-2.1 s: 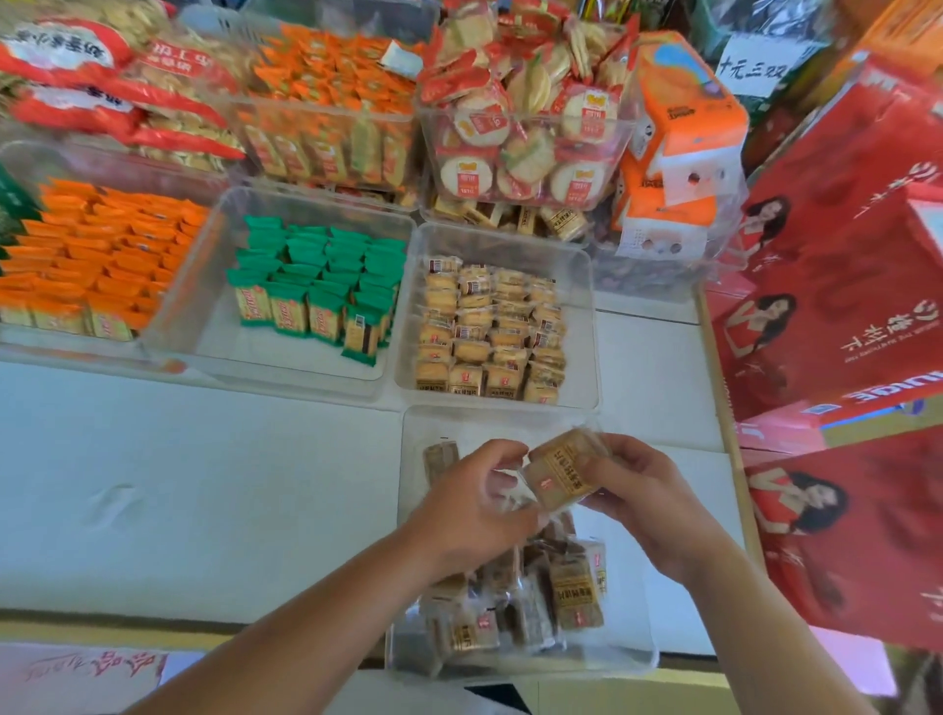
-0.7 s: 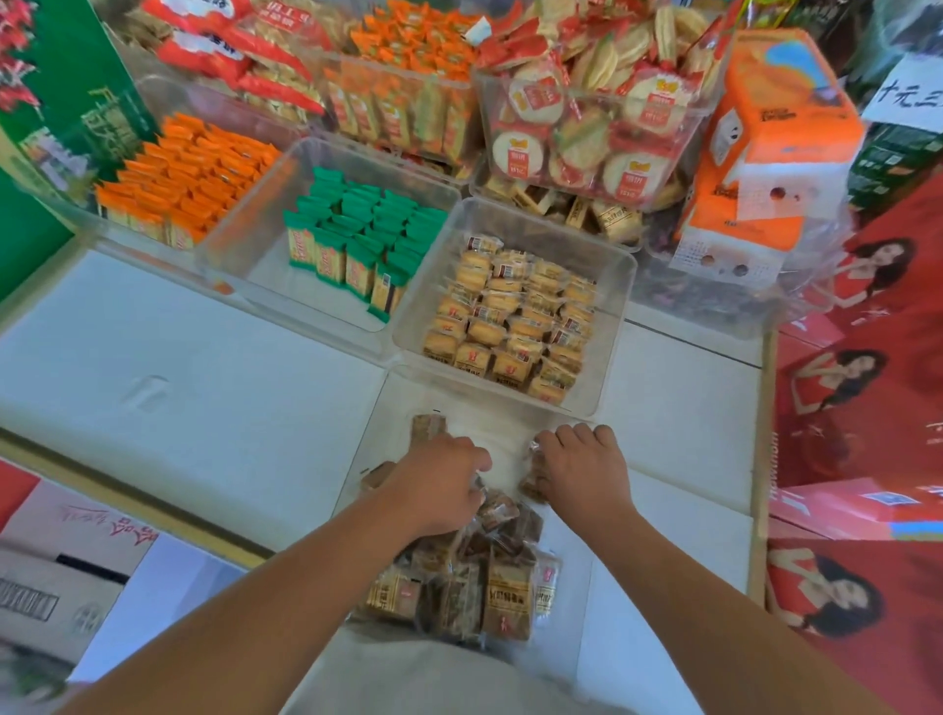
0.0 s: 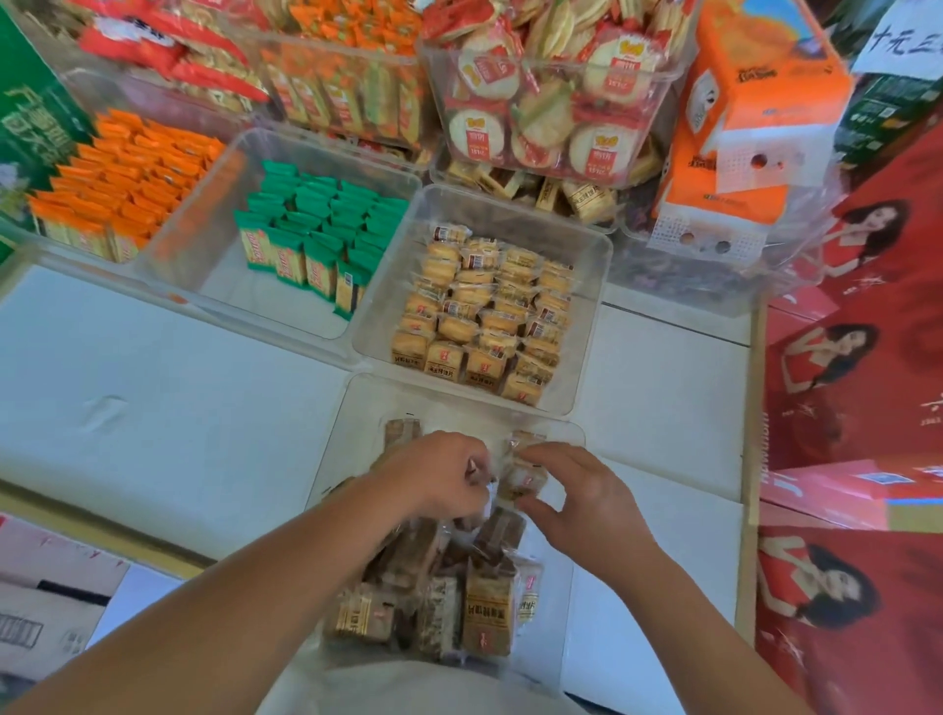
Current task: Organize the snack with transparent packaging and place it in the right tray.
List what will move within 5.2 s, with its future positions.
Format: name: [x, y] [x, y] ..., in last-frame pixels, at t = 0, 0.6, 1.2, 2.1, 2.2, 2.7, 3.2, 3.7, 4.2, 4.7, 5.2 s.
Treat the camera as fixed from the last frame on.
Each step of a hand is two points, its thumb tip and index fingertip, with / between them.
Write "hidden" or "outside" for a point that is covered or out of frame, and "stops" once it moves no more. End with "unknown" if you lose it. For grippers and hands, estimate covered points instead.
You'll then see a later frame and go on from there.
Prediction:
brown snack in clear wrapper: [477, 475] [540, 480] [541, 491] [553, 500] [547, 507] [574, 533] [583, 532] [581, 524] [579, 507] [588, 485] [556, 473]
brown snack in clear wrapper: [522, 478] [514, 493] [514, 493] [514, 493] [514, 493] [514, 493] [514, 493] [514, 493] [521, 498] [520, 491] [513, 470]
brown snack in clear wrapper: [488, 609] [488, 609] [488, 609] [449, 477] [422, 440] [437, 440] stops
left hand: [487, 493]/[493, 475] [500, 474]/[489, 481] [525, 570]/[514, 537] [454, 509]/[448, 460] [429, 463]/[420, 424] [527, 568]/[505, 559] [526, 569]/[527, 526] [536, 559]/[511, 564] [527, 515]/[518, 466] [542, 508]/[531, 491] [515, 499]/[507, 470]
right hand: [521, 502]/[522, 452] [522, 496]/[531, 468] [551, 487]/[560, 452] [563, 498]/[581, 474] [551, 504]/[573, 481] [577, 538]/[601, 515] [591, 538]/[614, 518] [591, 531]/[613, 508] [591, 513]/[609, 491] [592, 491]/[612, 452] [540, 487]/[558, 460]

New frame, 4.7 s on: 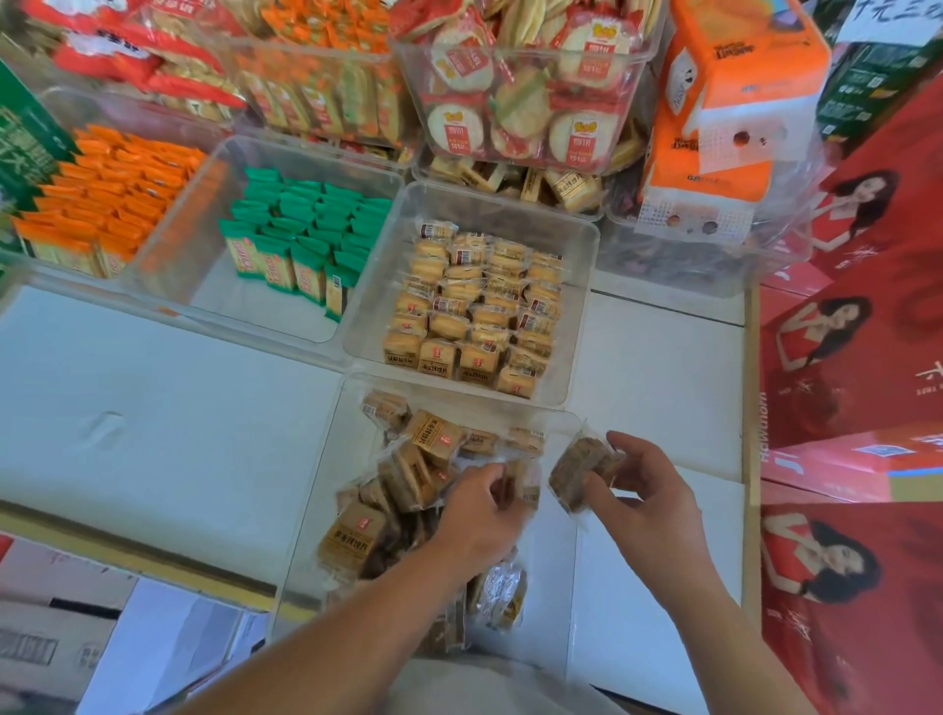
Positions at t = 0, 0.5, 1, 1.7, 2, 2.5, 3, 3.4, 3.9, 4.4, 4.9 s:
brown snack in clear wrapper: [582, 473] [552, 462] [533, 461] [517, 471] [512, 463] [517, 476] [506, 469] [512, 460] [520, 455] stops
brown snack in clear wrapper: [517, 484] [509, 462] [510, 462] [502, 472] [505, 479] [510, 490] [502, 479] [508, 479] [514, 472] stops
left hand: [539, 499]/[529, 483] [512, 491]/[503, 463] [534, 496]/[523, 448] [526, 510]/[513, 451] [506, 505]/[502, 454] [518, 524]/[504, 485] [492, 485]/[491, 455] [473, 552]/[491, 529] [476, 496]/[479, 494] [472, 492]/[481, 490] [497, 526]/[474, 499]
right hand: [587, 479]/[605, 440] [536, 478]/[553, 450] [600, 449]/[561, 417] [530, 488]/[504, 447] [545, 502]/[513, 464] [537, 520]/[532, 476] [508, 508]/[498, 463] [549, 507]/[534, 495] [550, 519]/[517, 489] [520, 515]/[515, 477] [517, 530]/[520, 499]

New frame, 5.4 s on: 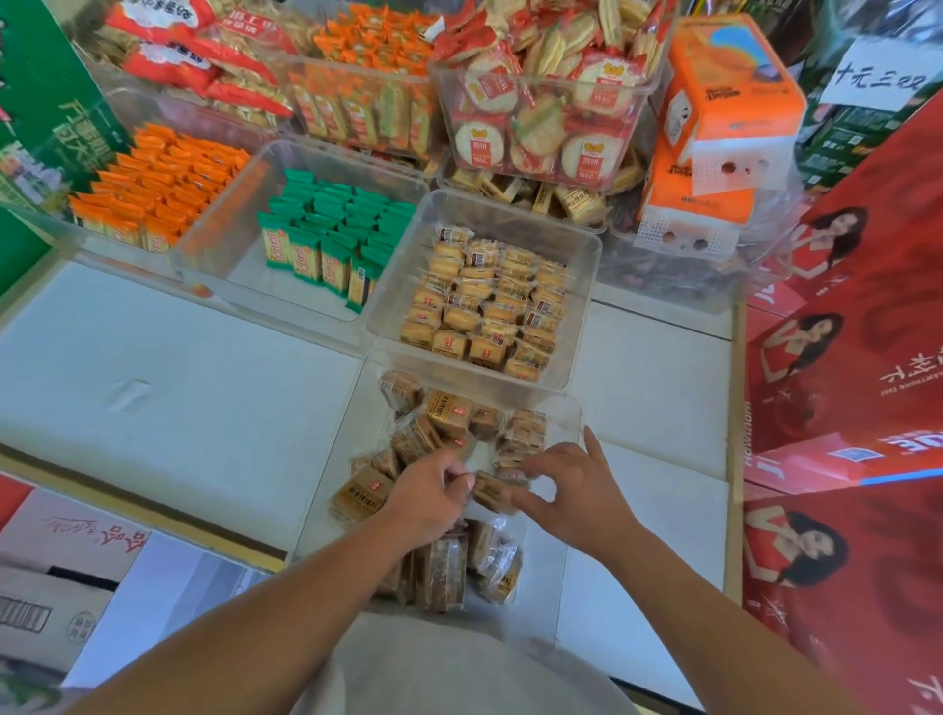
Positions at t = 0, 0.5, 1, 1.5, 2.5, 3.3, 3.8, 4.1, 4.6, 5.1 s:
brown snack in clear wrapper: [443, 570] [443, 570] [443, 570] [443, 570] [443, 570] [443, 570] [443, 570] [452, 575] [462, 554] [471, 535]
brown snack in clear wrapper: [417, 441] [417, 441] [417, 441] [417, 441] [434, 465] [420, 451] stops
left hand: [471, 477]/[467, 485] [473, 549]/[470, 505] [474, 561]/[500, 537] [489, 490]/[488, 481] [444, 489]/[450, 449] [495, 555]/[486, 520] [466, 513]/[468, 520] [450, 554]/[462, 553] [483, 556]/[487, 532] [482, 542]/[465, 550]
right hand: [506, 497]/[517, 472] [543, 508]/[515, 471] [533, 509]/[520, 496] [506, 542]/[520, 506] [521, 517]/[529, 510] [522, 513]/[523, 506] [494, 559]/[494, 535] [510, 562]/[488, 537] [561, 503]/[549, 504] [546, 503]/[536, 507]

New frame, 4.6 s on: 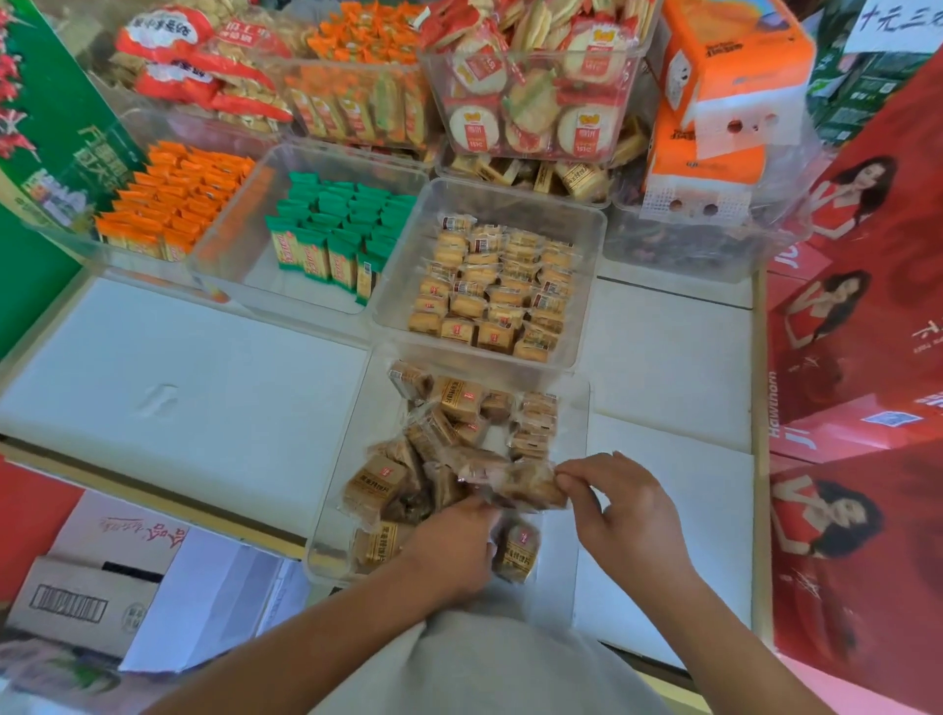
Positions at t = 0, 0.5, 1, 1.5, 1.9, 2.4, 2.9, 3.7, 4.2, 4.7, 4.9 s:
brown snack in clear wrapper: [478, 535] [488, 515] [520, 520] hidden hidden hidden hidden hidden hidden hidden hidden
left hand: [499, 536]/[502, 513] [497, 523]/[481, 531] [526, 530]/[532, 522] [549, 556]/[533, 515] [525, 565]/[528, 516] [502, 565]/[504, 557] [474, 531]/[490, 523] [473, 419]/[479, 388] [468, 408]/[462, 404] [473, 426]/[489, 385] [477, 429]/[476, 395]
right hand: [571, 479]/[559, 480] [558, 481]/[549, 485] [537, 503]/[546, 488] [543, 498]/[546, 477] [535, 492]/[530, 468] [529, 519]/[515, 487] [508, 576]/[520, 534] [510, 408]/[508, 402] [509, 422]/[509, 401] stops

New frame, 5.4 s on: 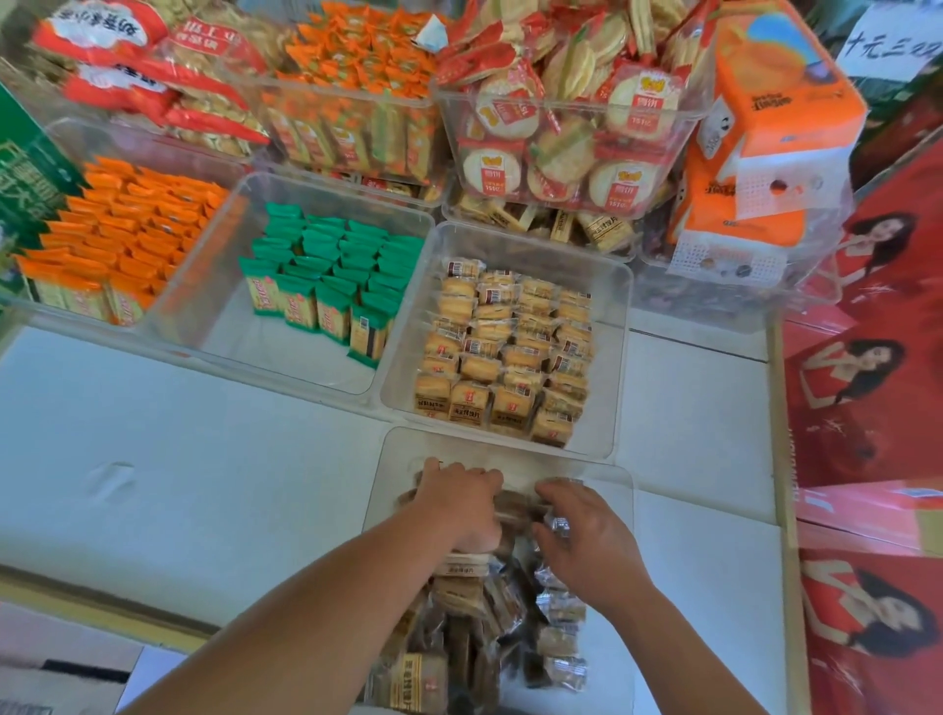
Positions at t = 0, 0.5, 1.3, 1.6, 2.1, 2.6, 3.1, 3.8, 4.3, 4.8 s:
brown snack in clear wrapper: [514, 506] [490, 509] [516, 481] stops
brown snack in clear wrapper: hidden hidden [493, 521] [503, 526] [507, 512] [500, 529] [501, 501] [501, 509] stops
left hand: [490, 524]/[495, 485] [504, 522]/[497, 498] [467, 494]/[463, 491] [504, 504]/[485, 523] [497, 534]/[500, 505] [476, 518]/[489, 513] [488, 571]/[471, 531] [477, 550]/[474, 533] [474, 547]/[465, 529] [495, 541]/[501, 503]
right hand: [539, 531]/[537, 493] [507, 538]/[491, 499] [544, 493]/[537, 483] [559, 518]/[557, 505] [550, 529]/[530, 505] [516, 552]/[514, 514] [518, 529]/[516, 495] [510, 555]/[491, 523] [524, 524]/[516, 502] [531, 555]/[524, 508]

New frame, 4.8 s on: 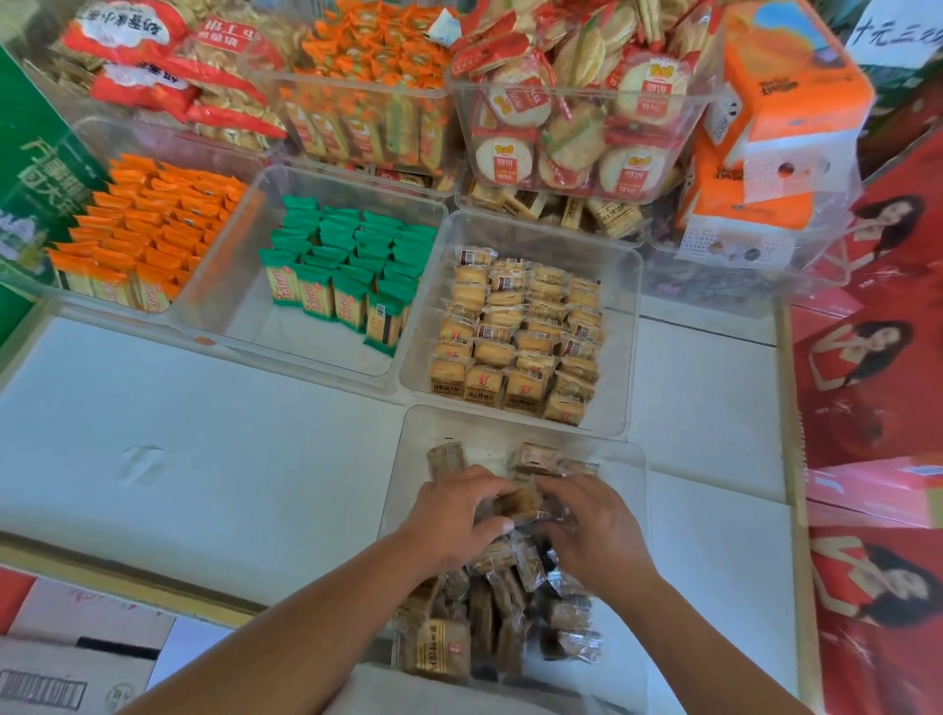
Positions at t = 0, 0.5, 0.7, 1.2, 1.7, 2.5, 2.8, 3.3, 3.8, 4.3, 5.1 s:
brown snack in clear wrapper: hidden hidden hidden hidden hidden hidden hidden [464, 585] [497, 538] [573, 561] [522, 567]
left hand: [511, 515]/[516, 480] [503, 531]/[502, 501] [493, 556]/[493, 534] [478, 548]/[492, 512] [468, 565]/[448, 553] [479, 588]/[485, 545] [470, 569]/[484, 549] [462, 595]/[469, 565] [484, 535]/[489, 529] [514, 582]/[516, 545] [443, 533]/[456, 521]
right hand: [546, 530]/[539, 485] [544, 532]/[547, 509] [551, 530]/[550, 505] [521, 582]/[534, 563] [521, 538]/[525, 534] [544, 551]/[520, 537] [520, 559]/[505, 527] [520, 563]/[491, 513] [505, 569]/[504, 511] [575, 579]/[590, 547] [524, 584]/[515, 541]

